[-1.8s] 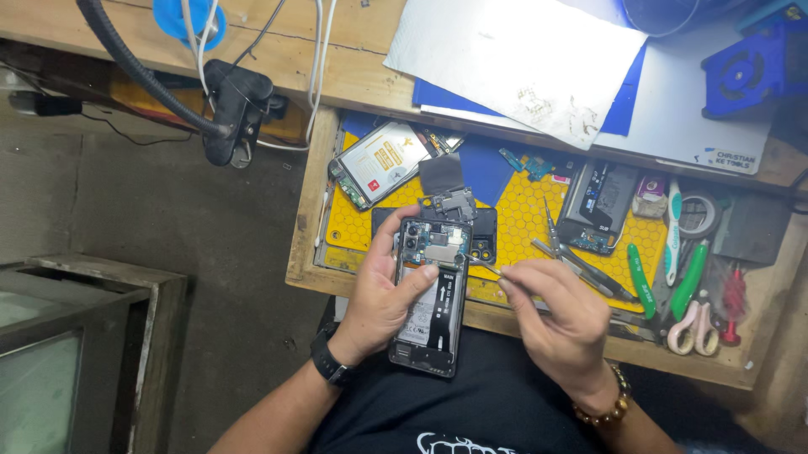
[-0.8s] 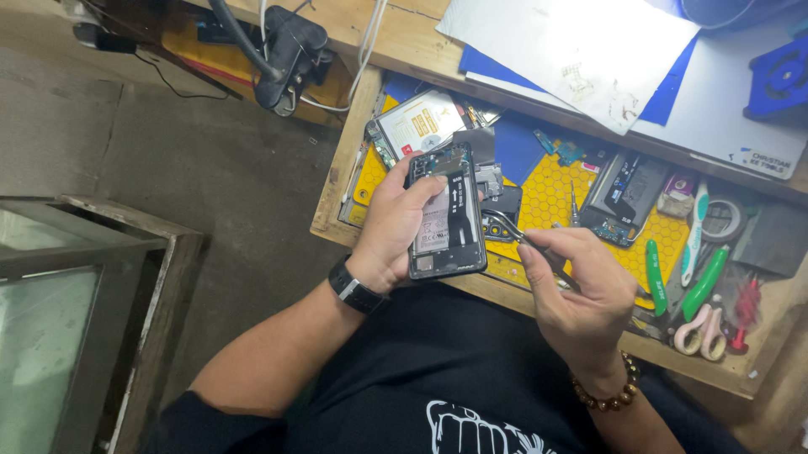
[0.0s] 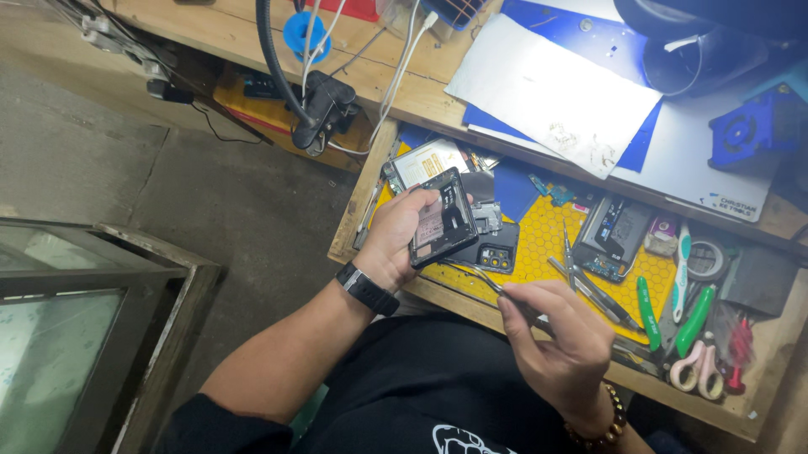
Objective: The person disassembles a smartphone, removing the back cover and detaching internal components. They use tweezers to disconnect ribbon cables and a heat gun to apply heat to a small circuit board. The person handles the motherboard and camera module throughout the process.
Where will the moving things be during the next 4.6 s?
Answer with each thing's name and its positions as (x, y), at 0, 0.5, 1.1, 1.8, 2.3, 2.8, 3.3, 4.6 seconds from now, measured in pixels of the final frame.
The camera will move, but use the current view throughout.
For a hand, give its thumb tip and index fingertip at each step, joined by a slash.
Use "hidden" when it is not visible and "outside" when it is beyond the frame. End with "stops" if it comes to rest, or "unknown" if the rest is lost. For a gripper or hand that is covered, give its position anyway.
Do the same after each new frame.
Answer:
opened smartphone with exposed battery: (441, 219) (441, 221) (433, 221) (447, 288) (453, 290) stops
curved metal tweezers: (509, 295) (521, 296) (516, 282) (500, 252) (517, 239) (501, 241) stops
phone motherboard with cameras: (434, 185) (433, 184) (418, 177) (459, 250) (464, 251) stops
left hand: (434, 193)/(453, 187) (431, 194)/(449, 184) (424, 194)/(408, 164) (455, 269)/(447, 215) (460, 273)/(456, 218) stops
right hand: (504, 296)/(512, 284) (513, 294)/(522, 284) (512, 285)/(519, 273) (503, 260)/(505, 246) (496, 247)/(484, 232) (494, 252)/(473, 231) (499, 244)/(487, 231) (505, 243)/(499, 234)

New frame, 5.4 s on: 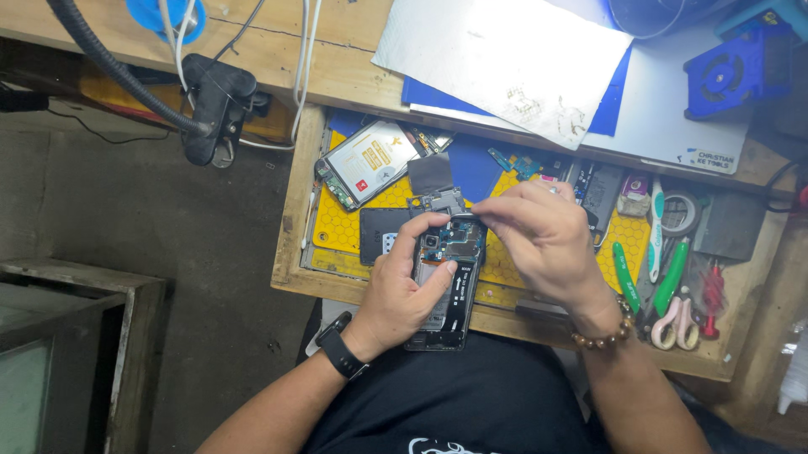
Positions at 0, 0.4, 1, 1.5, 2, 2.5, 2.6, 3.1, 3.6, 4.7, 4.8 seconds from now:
opened smartphone with exposed battery: (446, 284) (445, 285) (446, 285) (444, 287) (441, 289) (440, 292) (440, 294) (444, 288) (411, 263) (392, 274) (409, 290)
curved metal tweezers: (480, 214) (514, 213) (529, 242) (527, 248) (528, 249) (519, 240) (518, 240) (539, 230) (542, 267) (542, 267) hidden
precision screwdriver with red cap: hidden hidden hidden hidden hidden hidden hidden hidden (563, 254) (576, 275) (541, 275)
phone motherboard with cameras: (453, 240) (451, 241) (450, 240) (447, 239) (445, 239) (446, 239) (445, 241) (449, 239) (402, 213) (380, 222) (402, 241)
left hand: (451, 265)/(443, 216) (450, 263)/(442, 217) (450, 262)/(440, 218) (449, 261)/(439, 217) (447, 261)/(439, 210) (446, 261)/(438, 210) (448, 262)/(440, 209) (449, 264)/(442, 211) (411, 237)/(383, 180) (340, 229)/(375, 184) (350, 235)/(405, 199)
right hand: (488, 219)/(482, 213) (519, 219)/(518, 212) (525, 258)/(518, 240) (519, 265)/(510, 243) (516, 263)/(508, 241) (513, 249)/(520, 237) (512, 247)/(517, 237) (533, 239)/(540, 228) (562, 275)/(571, 268) (559, 278)/(599, 265) (532, 283)/(570, 270)

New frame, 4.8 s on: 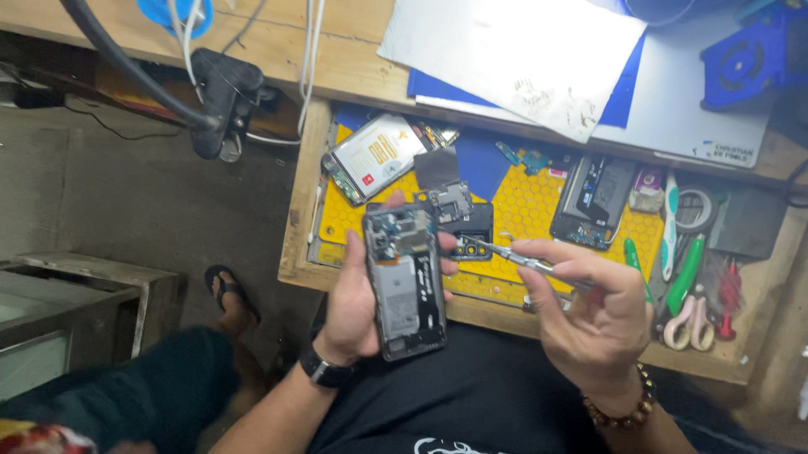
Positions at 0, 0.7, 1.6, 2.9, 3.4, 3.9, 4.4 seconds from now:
opened smartphone with exposed battery: (405, 281) (416, 294) (425, 290) stops
precision screwdriver with red cap: (537, 266) (504, 254) (498, 221) (508, 223) (529, 222) (528, 232) (524, 230)
phone motherboard with cameras: (399, 232) (414, 242) (427, 236) (437, 234) stops
left hand: (346, 225)/(402, 190) (364, 232)/(421, 208) (389, 223)/(440, 203) (398, 218)/(452, 204) stops
right hand: (528, 274)/(566, 261) (486, 261)/(518, 247) (493, 230)/(503, 218) (502, 227)/(514, 210) (515, 231)/(519, 217) (519, 238)/(529, 228) (511, 231)/(527, 222)

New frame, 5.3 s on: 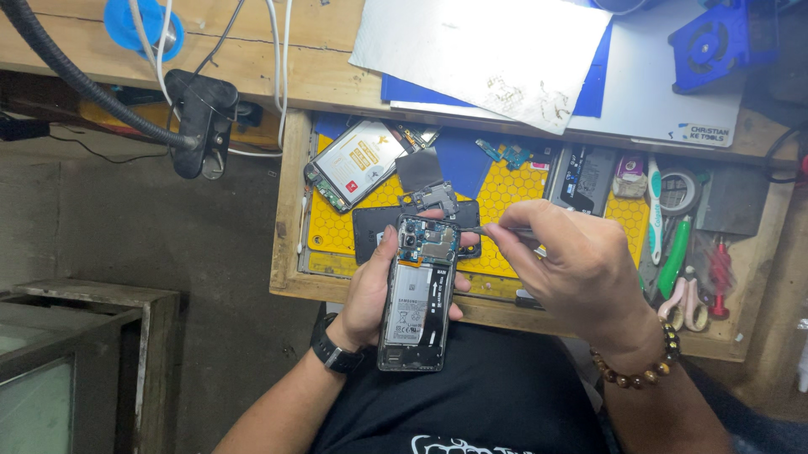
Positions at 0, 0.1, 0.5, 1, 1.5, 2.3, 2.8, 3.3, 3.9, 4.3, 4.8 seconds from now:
precision screwdriver with red cap: (508, 232) (506, 233) (511, 231) (497, 231) (496, 234) (483, 232) (502, 233) (499, 233) (503, 238) (555, 234) (538, 247)
right hand: (490, 232)/(509, 225) (486, 234)/(506, 227) (490, 239)/(504, 217) (502, 245)/(511, 237) (502, 245)/(507, 238) (489, 241)/(498, 226) (492, 251)/(497, 232) (495, 249)/(491, 228) (500, 248)/(491, 229) (545, 236)/(543, 223) (511, 240)/(517, 229)

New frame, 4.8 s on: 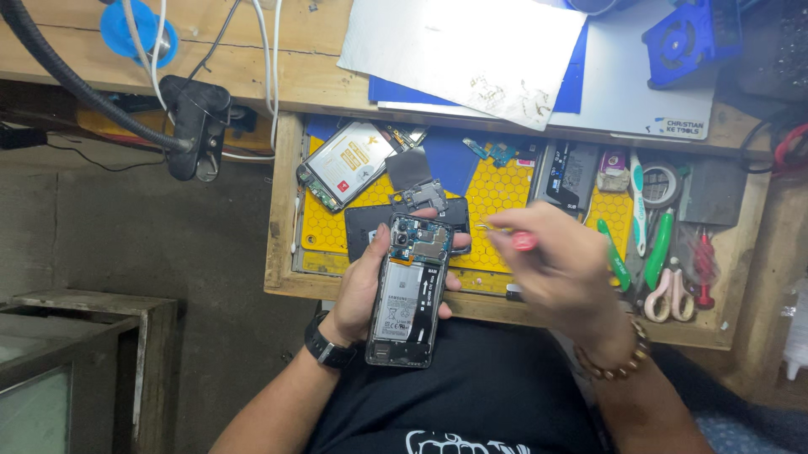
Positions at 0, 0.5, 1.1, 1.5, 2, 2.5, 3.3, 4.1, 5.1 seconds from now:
precision screwdriver with red cap: (521, 241) (477, 243) (636, 225) (777, 237) (679, 233) (535, 216) (537, 209) stops
left hand: (378, 222)/(435, 210) (379, 224)/(437, 210) (377, 221)/(434, 209) (381, 218)/(439, 209) (372, 219)/(430, 206) (362, 221)/(418, 198) (374, 228)/(423, 231) (384, 237)/(428, 241) (391, 231)/(433, 243)
right hand: (496, 235)/(502, 224) (468, 226)/(469, 217) (607, 208)/(612, 217) (738, 217)/(748, 228) (659, 244)/(676, 228) (534, 231)/(535, 216) (392, 263)/(393, 213) (397, 257)/(398, 202) (418, 256)/(412, 204)

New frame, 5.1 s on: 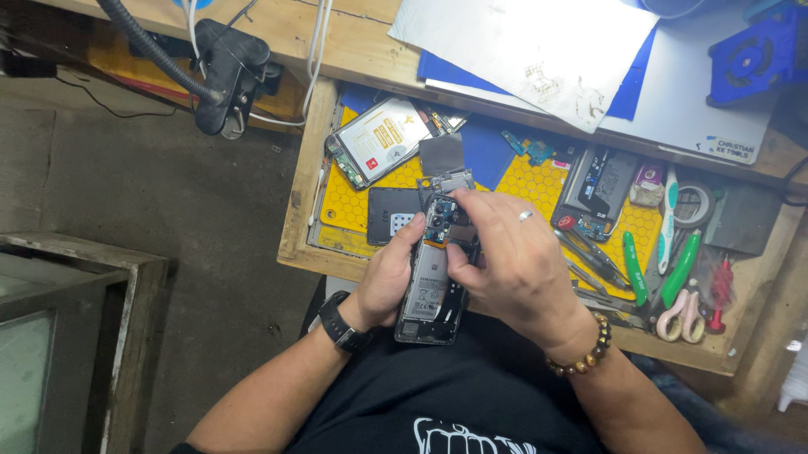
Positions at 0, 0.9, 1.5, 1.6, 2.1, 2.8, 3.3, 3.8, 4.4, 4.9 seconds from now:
opened smartphone with exposed battery: (436, 271) (437, 269) (397, 246) (397, 202) (442, 186) (429, 190) (428, 175) stops
phone motherboard with cameras: (451, 223) (476, 206) (563, 170) (564, 173) (545, 172) (527, 48) (531, 16) stops
wooden drawer with yellow mat: (530, 224) (530, 224) (530, 224) (530, 224) (530, 224) (530, 224) (530, 202) (533, 195) (552, 160) (567, 154)
left hand: (418, 215)/(459, 233) (410, 208)/(457, 190) (401, 258)/(397, 214) (395, 222)/(388, 170) (451, 218)/(433, 149) (439, 231)/(423, 152) (416, 269)/(399, 232) (435, 258)/(391, 230) (455, 212)/(417, 170) (529, 43)/outside
right hand: (452, 243)/(458, 188) (488, 221)/(497, 204) (576, 191)/(580, 182) (572, 192)/(576, 183) (568, 188)/(555, 184) (552, 24)/(547, 7) (561, 242)/(581, 238) (578, 252)/(596, 277) (615, 182)/(631, 212) (607, 190)/(625, 211)

